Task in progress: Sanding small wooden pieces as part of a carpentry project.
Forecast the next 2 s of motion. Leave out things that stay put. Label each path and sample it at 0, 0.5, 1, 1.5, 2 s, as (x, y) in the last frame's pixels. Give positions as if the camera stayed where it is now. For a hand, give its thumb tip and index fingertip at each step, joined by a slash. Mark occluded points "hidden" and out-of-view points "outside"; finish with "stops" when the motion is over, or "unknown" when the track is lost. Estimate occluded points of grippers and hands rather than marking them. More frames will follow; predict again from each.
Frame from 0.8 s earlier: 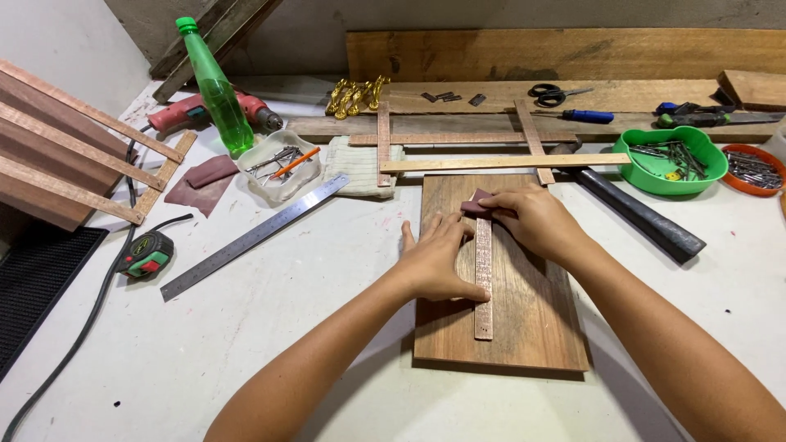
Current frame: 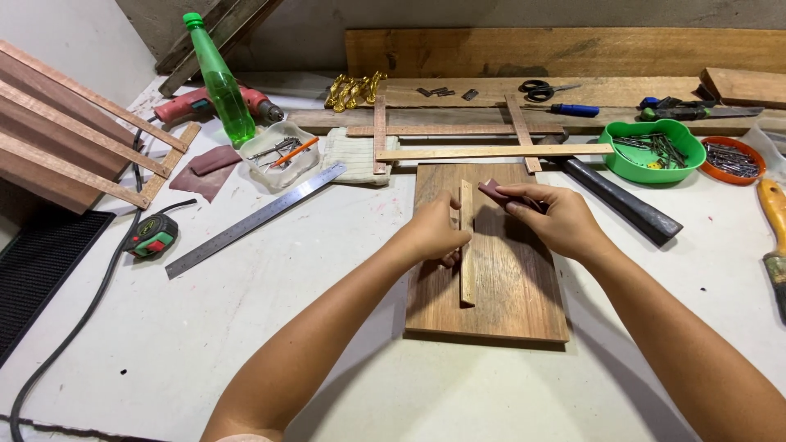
small folded maroon sandpaper: (495, 193) (452, 228) (454, 199) (453, 189) (453, 223)
left hand: (461, 237)/(454, 207) (475, 295)/(465, 273) (470, 328)/(463, 274) (473, 314)/(459, 274) (474, 304)/(464, 261)
right hand: (508, 210)/(498, 190) (470, 240)/(459, 227) (470, 208)/(459, 195) (464, 199)/(457, 188) (477, 238)/(460, 219)

